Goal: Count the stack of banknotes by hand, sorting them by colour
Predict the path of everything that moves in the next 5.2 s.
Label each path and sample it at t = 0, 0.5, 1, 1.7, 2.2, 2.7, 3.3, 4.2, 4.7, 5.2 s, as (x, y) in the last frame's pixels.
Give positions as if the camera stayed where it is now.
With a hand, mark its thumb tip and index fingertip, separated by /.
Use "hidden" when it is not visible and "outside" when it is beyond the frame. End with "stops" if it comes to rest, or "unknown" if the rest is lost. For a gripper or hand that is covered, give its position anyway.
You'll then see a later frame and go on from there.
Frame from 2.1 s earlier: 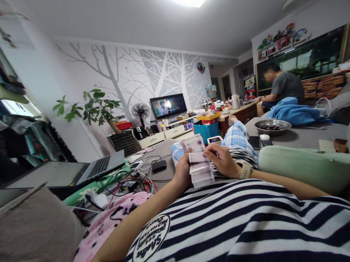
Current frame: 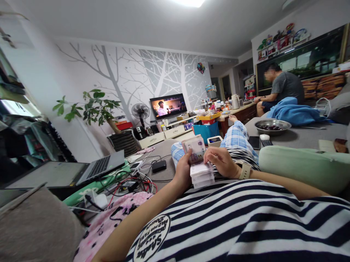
left hand: (192, 149)/(197, 148) (196, 152)/(197, 148) (193, 147)/(196, 149) (193, 148)/(199, 147) (193, 149)/(199, 148) (193, 148)/(198, 147) (192, 149)/(197, 148) (194, 149)/(195, 155) stops
right hand: (207, 154)/(208, 164) (205, 147)/(211, 154) (205, 152)/(206, 157) (205, 152)/(207, 159) (205, 153)/(207, 159) (205, 153)/(207, 159) (206, 151)/(209, 160) (205, 151)/(207, 156) (205, 152)/(206, 158) (205, 153)/(207, 159)

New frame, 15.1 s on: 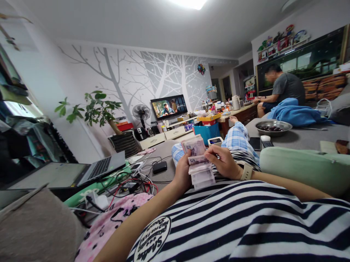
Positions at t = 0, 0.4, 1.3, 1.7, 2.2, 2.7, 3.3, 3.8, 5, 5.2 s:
right hand: (206, 155)/(207, 160) (206, 155)/(207, 160) (205, 156)/(205, 161) (204, 149)/(210, 153) (206, 148)/(210, 154) (205, 146)/(211, 152) (207, 146)/(208, 151) (206, 149)/(210, 152) (210, 151)/(208, 159) (211, 146)/(211, 157)

